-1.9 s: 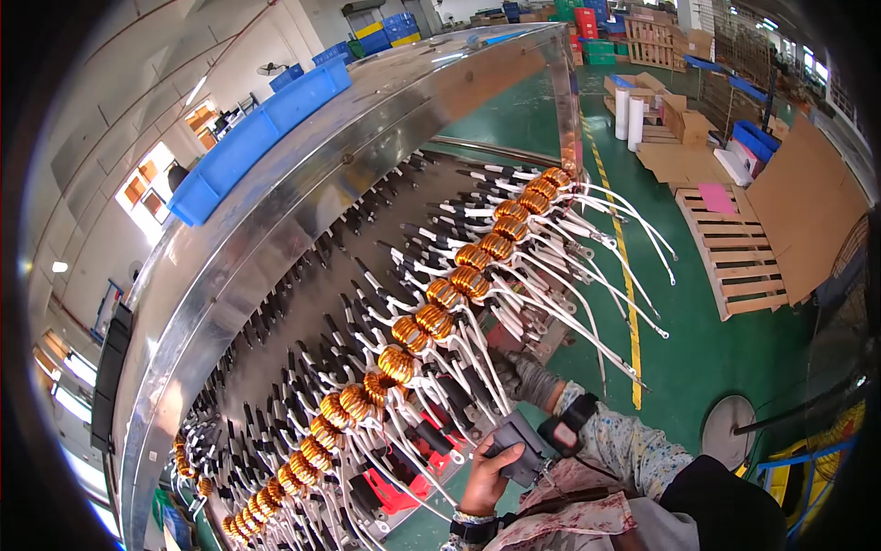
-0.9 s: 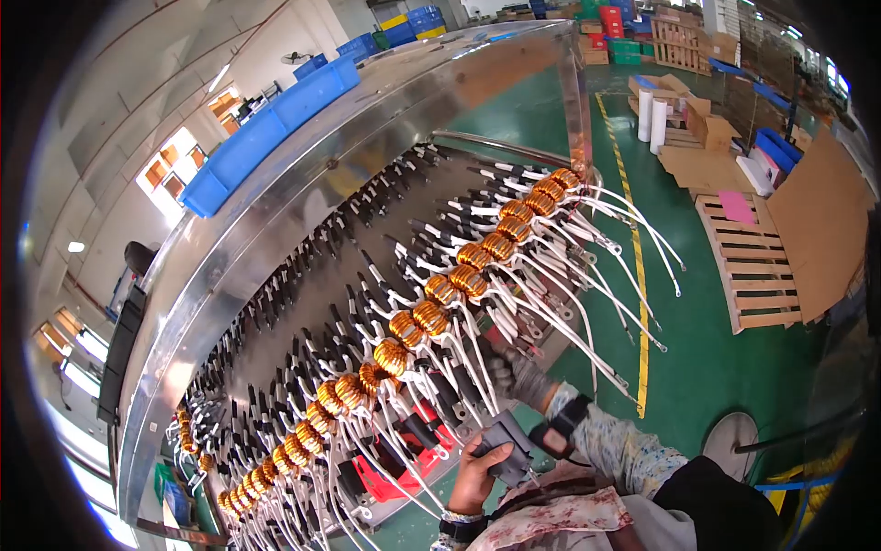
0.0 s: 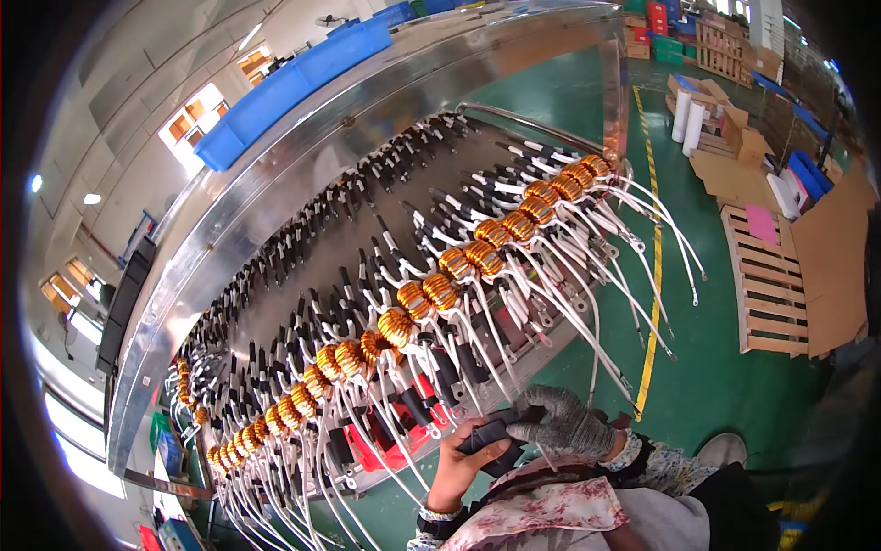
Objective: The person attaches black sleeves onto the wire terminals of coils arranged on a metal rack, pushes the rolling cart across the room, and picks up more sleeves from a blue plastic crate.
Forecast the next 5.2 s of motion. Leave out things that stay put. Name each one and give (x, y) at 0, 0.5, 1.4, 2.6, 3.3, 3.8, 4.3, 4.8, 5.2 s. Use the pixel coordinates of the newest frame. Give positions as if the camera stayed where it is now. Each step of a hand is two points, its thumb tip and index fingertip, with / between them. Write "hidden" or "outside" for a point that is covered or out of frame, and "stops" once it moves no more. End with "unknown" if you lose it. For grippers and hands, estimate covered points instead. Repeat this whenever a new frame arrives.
bunch of black sleeves: (493, 442) (515, 435) (505, 440) (505, 445) (527, 435) (565, 412) (559, 404) stops
left hand: (505, 440)/(497, 421) (522, 428)/(520, 403) (511, 429)/(511, 413) (515, 440)/(507, 420) (540, 433)/(534, 408) (574, 400)/(570, 385) (562, 384)/(560, 372) (560, 391)/(556, 379) (561, 391)/(559, 379)
right hand: (517, 425)/(520, 410) (568, 353)/(553, 356) (526, 326)/(518, 341) (537, 314)/(515, 317) (549, 409)/(557, 395) (657, 316)/(648, 315) (558, 352)/(551, 335) (540, 335)/(535, 333) (545, 322)/(539, 320)

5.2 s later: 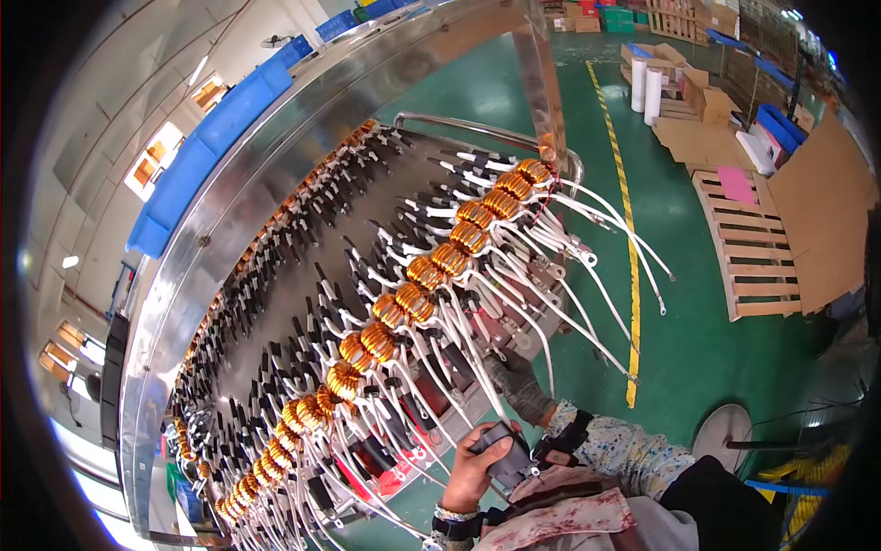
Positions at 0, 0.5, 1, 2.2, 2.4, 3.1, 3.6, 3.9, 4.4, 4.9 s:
right hand: (491, 359)/(485, 356) (475, 343)/(481, 321) (491, 327)/(475, 325) (505, 433)/(514, 419) (505, 445)/(508, 425) (547, 348)/(532, 357) (514, 324)/(512, 327) (507, 332)/(510, 315) (505, 326)/(507, 326) (526, 400)/(529, 377)

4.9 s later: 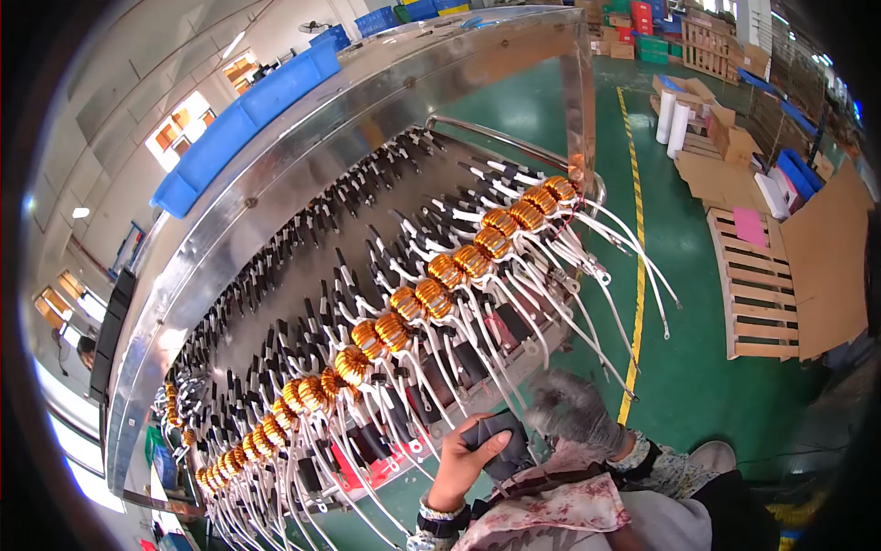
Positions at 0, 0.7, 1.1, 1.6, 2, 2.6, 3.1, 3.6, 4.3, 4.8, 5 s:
bunch of black sleeves: (501, 444) (558, 418) (571, 388) (553, 406) (555, 405) (534, 421) (539, 420) (545, 417) (545, 418) (536, 430) (542, 433)
left hand: (508, 431)/(504, 417) (573, 401)/(575, 379) (578, 368)/(583, 359) (558, 385)/(558, 380) (560, 386)/(560, 381) (541, 401)/(544, 392) (545, 399)/(549, 393) (547, 399)/(552, 392) (552, 408)/(552, 388) (548, 421)/(541, 405) (552, 427)/(543, 407)
right hand: (533, 401)/(538, 379) (625, 316)/(614, 314) (579, 332)/(578, 320) (563, 326)/(566, 309) (561, 323)/(564, 305) (537, 312)/(543, 297) (547, 296)/(536, 303) (557, 284)/(546, 296) (562, 308)/(557, 289) (549, 419)/(544, 396) (544, 423)/(539, 403)

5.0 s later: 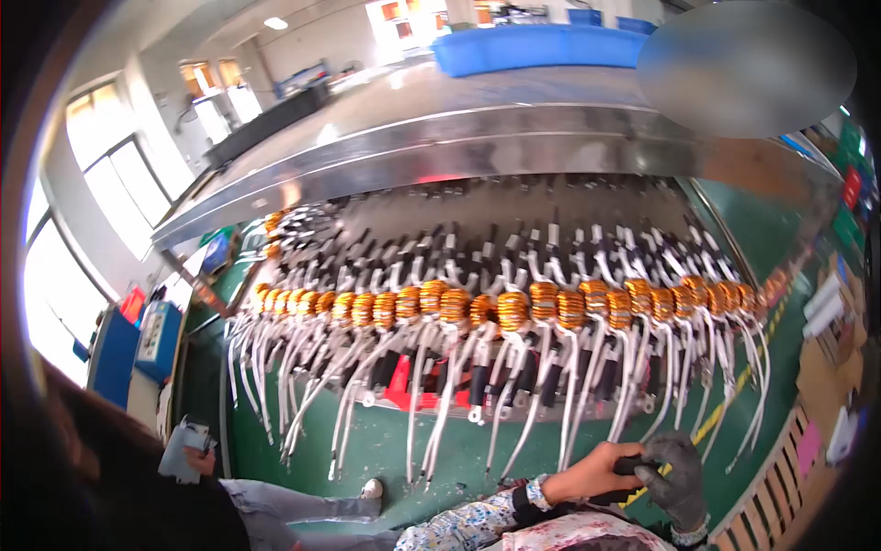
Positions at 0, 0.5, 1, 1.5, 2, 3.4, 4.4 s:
bunch of black sleeves: (629, 474) (638, 472) (616, 517) (646, 477) (629, 477) (632, 479) (664, 448)
left hand: (640, 475)/(646, 455) (649, 479)/(651, 463) (622, 530)/(635, 516) (661, 473)/(665, 462) (644, 473)/(649, 460) (645, 478)/(646, 466) (671, 441)/(668, 423)
right hand: (642, 468)/(654, 449) (678, 454)/(679, 445) (709, 394)/(697, 403) (704, 378)/(715, 366) (707, 354)/(699, 357) (704, 360)/(694, 357) (714, 426)/(714, 421)

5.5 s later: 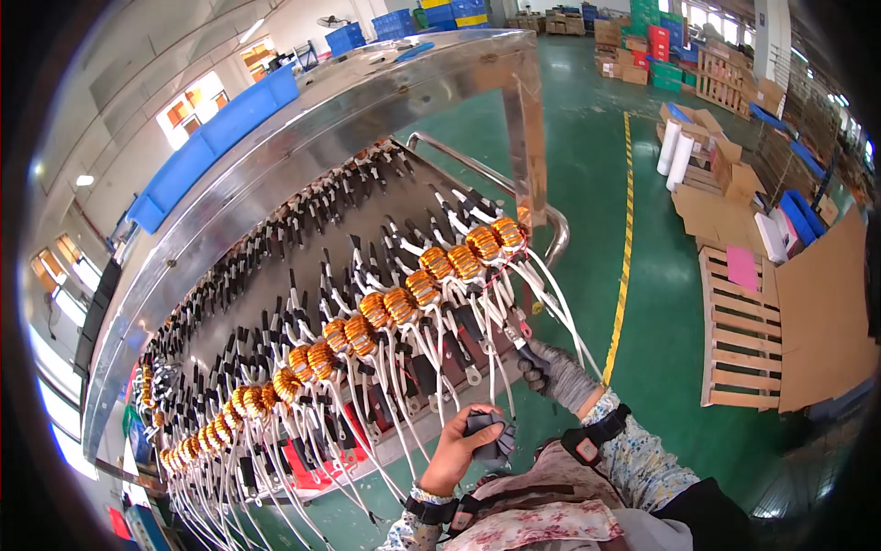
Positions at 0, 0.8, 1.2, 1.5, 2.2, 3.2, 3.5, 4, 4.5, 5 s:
bunch of black sleeves: (490, 438) (499, 438) (503, 437) (499, 441) (490, 440) (506, 452) (519, 496) (499, 501) (469, 474) (477, 445)
left hand: (498, 423)/(496, 412) (506, 425)/(503, 412) (510, 424)/(505, 410) (508, 428)/(503, 414) (497, 426)/(493, 414) (518, 435)/(518, 421) (536, 503)/(543, 484) (510, 508)/(521, 493) (476, 463)/(485, 455) (475, 434)/(479, 423)
right hand: (533, 336)/(524, 350) (517, 319)/(513, 344) (496, 326)/(497, 338) (513, 318)/(504, 337) (517, 420)/(521, 405) (538, 334)/(527, 342) (531, 323)/(521, 326) (532, 312)/(514, 304) (520, 313)/(514, 294) (526, 300)/(514, 301)

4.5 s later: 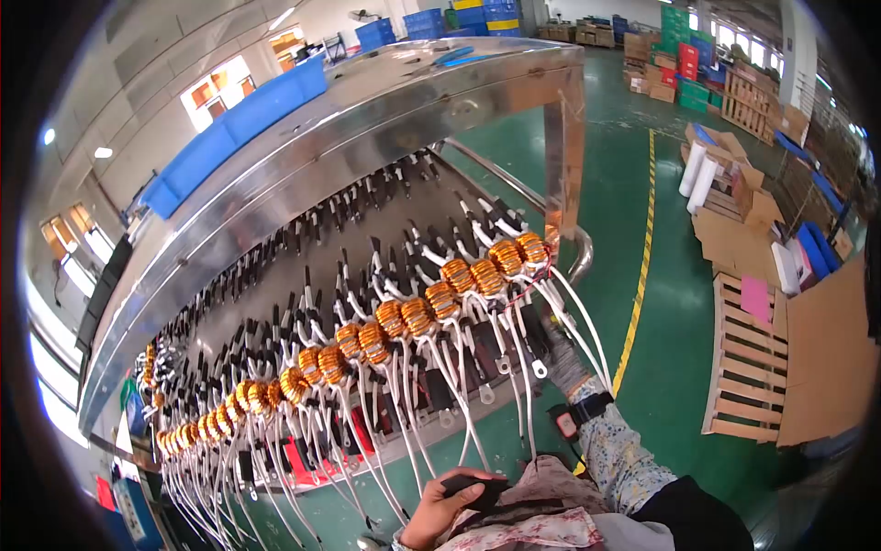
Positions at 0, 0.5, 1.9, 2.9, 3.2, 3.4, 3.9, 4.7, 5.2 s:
bunch of black sleeves: (475, 493) (486, 466) (592, 415) (567, 434) (563, 437) (558, 441) (502, 438) (630, 320) (605, 318)
left hand: (482, 483)/(492, 475) (485, 455)/(489, 444) (600, 403)/(603, 397) (565, 423)/(566, 417) (566, 423)/(568, 416) (561, 425)/(563, 419) (505, 424)/(501, 412) (516, 427)/(505, 404) (540, 411)/(529, 403)
right hand: (538, 333)/(533, 313) (545, 320)/(533, 320) (585, 364)/(583, 346) (571, 317)/(563, 316) (574, 321)/(567, 324) (565, 317)/(558, 323) (587, 323)/(589, 311) (620, 327)/(620, 313) (607, 311)/(606, 311)

